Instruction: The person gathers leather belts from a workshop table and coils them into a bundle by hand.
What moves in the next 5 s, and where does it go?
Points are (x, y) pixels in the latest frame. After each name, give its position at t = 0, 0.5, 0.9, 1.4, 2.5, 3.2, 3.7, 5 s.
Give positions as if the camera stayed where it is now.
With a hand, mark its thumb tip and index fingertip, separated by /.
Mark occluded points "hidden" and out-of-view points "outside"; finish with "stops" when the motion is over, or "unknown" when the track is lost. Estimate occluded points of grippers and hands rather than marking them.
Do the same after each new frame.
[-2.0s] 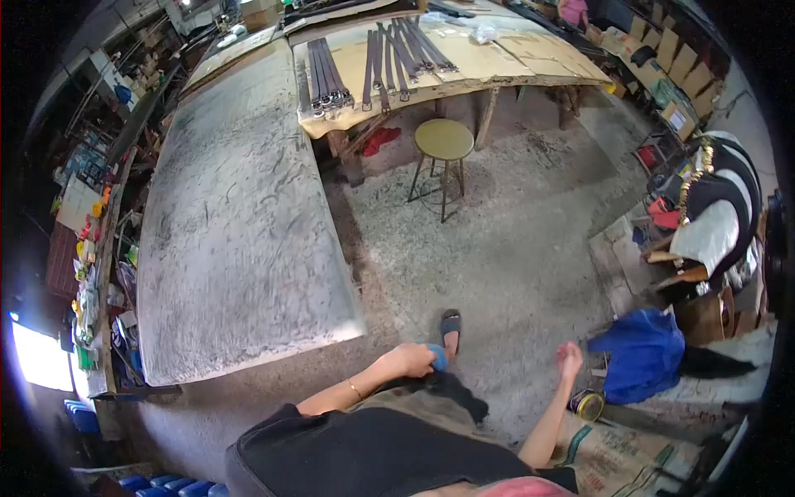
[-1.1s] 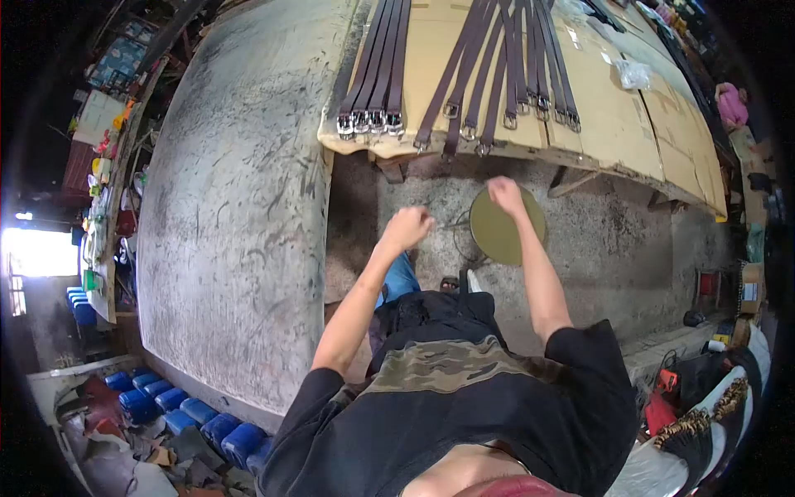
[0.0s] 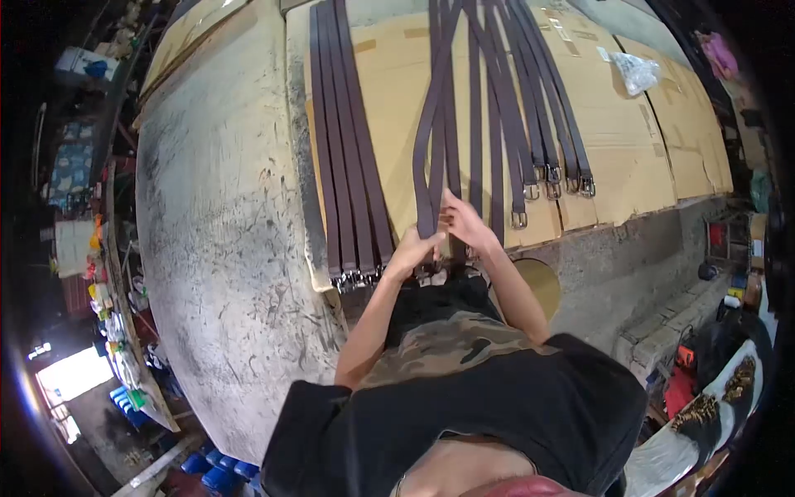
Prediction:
first bunch of brown leather belts: (434, 124) (413, 164) (428, 119) (416, 108) (445, 82) (364, 100) (366, 106) (381, 167)
left hand: (443, 235)/(441, 236) (415, 293)/(411, 294) (392, 314)/(389, 302) (353, 232)/(372, 235) (429, 241)/(418, 221) (394, 214)/(390, 219) (382, 215)/(368, 222) (403, 252)/(369, 242)
right hand: (442, 191)/(439, 194) (433, 52)/(434, 54) outside outside outside outside (339, 19)/(343, 14) (385, 226)/(385, 229)

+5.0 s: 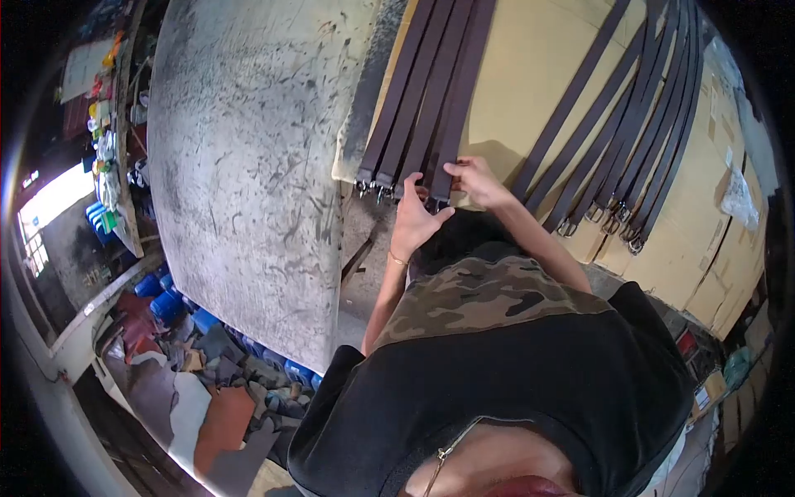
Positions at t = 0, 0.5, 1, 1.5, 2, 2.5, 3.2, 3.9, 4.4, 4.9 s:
first bunch of brown leather belts: (463, 81) (474, 74) (461, 72) (456, 43) stops
second bunch of brown leather belts: (575, 106) (575, 106) (575, 106) (568, 127) (558, 140) (573, 119) (539, 104) (513, 32) (505, 30) (494, 35)
left hand: (450, 209)/(419, 176) (416, 222)/(412, 215) (425, 229)/(423, 224) (504, 218)/(493, 209) (530, 195)/(534, 215) (531, 234)/(529, 230) (450, 275)/(438, 263) (495, 162)/(478, 145) (494, 163)/(472, 147) (479, 176)/(461, 166)
right hand: (444, 165)/(441, 166) (437, 165)/(436, 163) (444, 164)/(457, 158) (517, 211)/(536, 213) (503, 249)/(514, 233) (559, 186)/(547, 180) outside outside (505, 24)/(507, 1) (492, 42)/(496, 18)

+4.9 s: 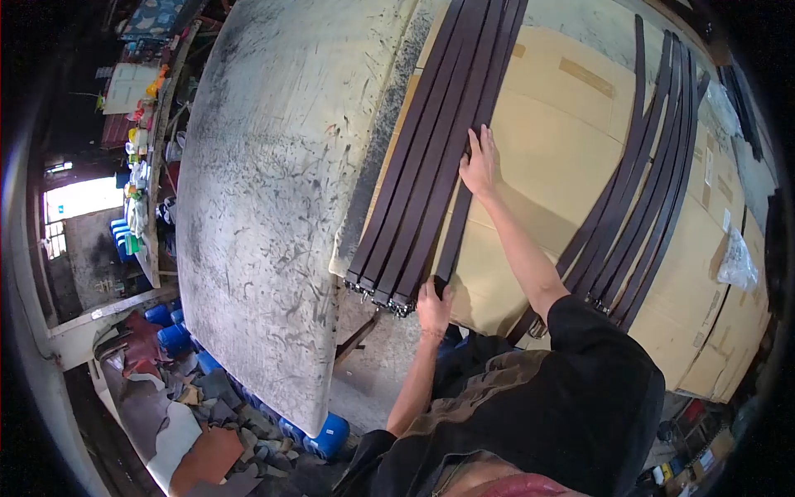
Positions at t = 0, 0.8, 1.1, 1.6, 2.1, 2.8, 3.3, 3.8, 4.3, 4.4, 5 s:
second bunch of brown leather belts: (476, 143) (474, 184) (487, 170) (488, 163) (470, 150) stops
third bunch of brown leather belts: (617, 193) (617, 193) (617, 193) (617, 193) (588, 244) (583, 265) (542, 298) (537, 298) (528, 252) (528, 245) (530, 234)
left hand: (448, 286)/(433, 276) (437, 316)/(426, 310) (425, 321)/(420, 312) (419, 315)/(420, 313) (487, 341)/(482, 331) (514, 311)/(526, 328) (495, 320)/(506, 344) (494, 347)/(503, 347) (442, 367)/(453, 336) (434, 372)/(443, 340) (408, 379)/(402, 369)
right hand: (470, 155)/(473, 130) (436, 301)/(443, 302) (436, 305)/(443, 301) (432, 305)/(441, 299) (503, 317)/(525, 310) (543, 327)/(561, 320) (500, 373)/(513, 363) (487, 358)/(499, 352) (538, 222)/(524, 219) (544, 205)/(528, 201) (630, 32)/(626, 35)

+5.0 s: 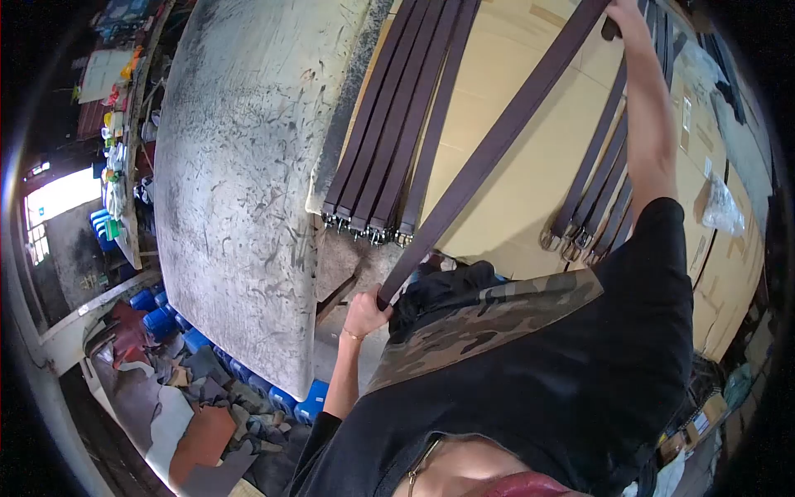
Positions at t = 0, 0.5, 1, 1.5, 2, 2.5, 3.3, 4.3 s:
third bunch of brown leather belts: (503, 134) (456, 96) (455, 80) (453, 64) (457, 47) (453, 65) (432, 128) (435, 129)
left hand: (390, 307)/(383, 297) (388, 289)/(375, 279) unknown

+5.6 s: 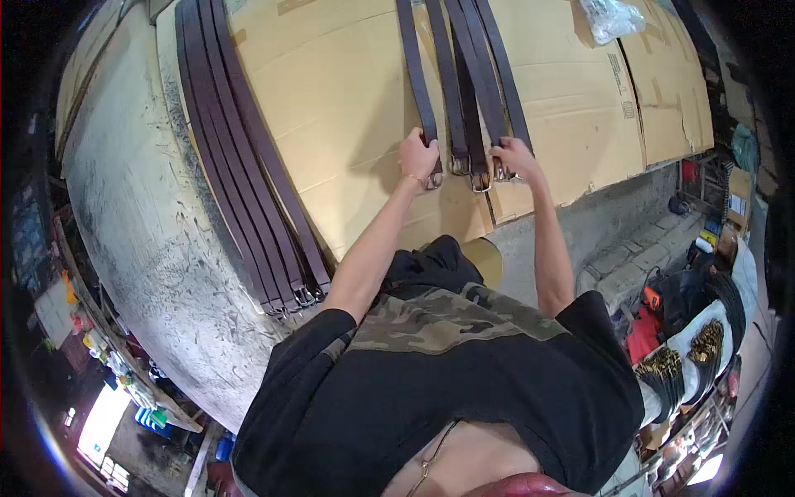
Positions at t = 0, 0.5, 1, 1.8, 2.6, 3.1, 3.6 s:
fourth bunch of brown leather belts: (447, 75) (449, 65) (427, 78) (424, 56) (371, 122) (355, 191) (363, 143)
left hand: (436, 142)/(429, 136) (460, 134)/(442, 124) (430, 155)/(436, 154) (425, 156)/(439, 162) (353, 328)/(345, 321) (321, 409)/(315, 411) (357, 370)/(350, 370)
right hand: (492, 146)/(494, 147) (473, 169)/(493, 164) (441, 174)/(450, 175) (430, 196)/(437, 185) (370, 73)/(359, 87) outside outside

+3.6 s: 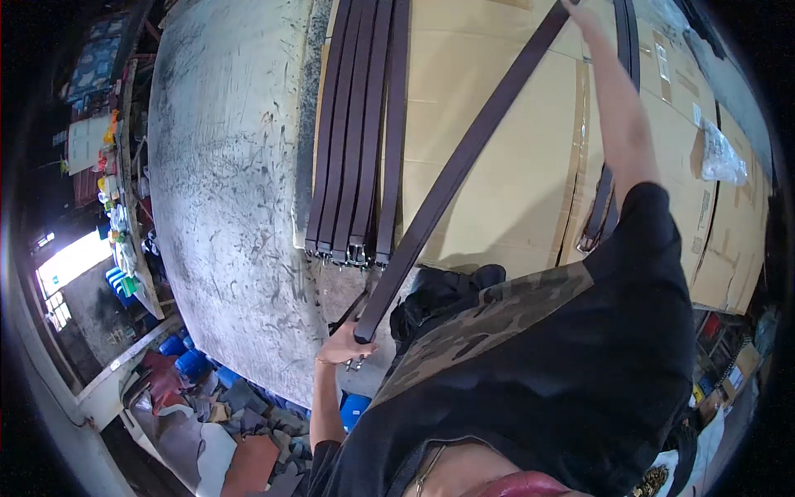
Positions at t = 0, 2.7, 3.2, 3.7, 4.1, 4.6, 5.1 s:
fourth bunch of brown leather belts: (472, 149) outside outside outside (591, 439) (587, 314) (617, 313)
fifth bunch of brown leather belts: (627, 68) (627, 68) (627, 68) (627, 68) (620, 123) (618, 163) (615, 166)
left hand: (377, 350)/(369, 346) outside outside outside outside outside/(436, 461) (470, 461)/(519, 449)
right hand: outside/(570, 6) outside outside outside/(439, 480) (616, 222)/(628, 225) (624, 238)/(628, 238) (606, 240)/(622, 239)

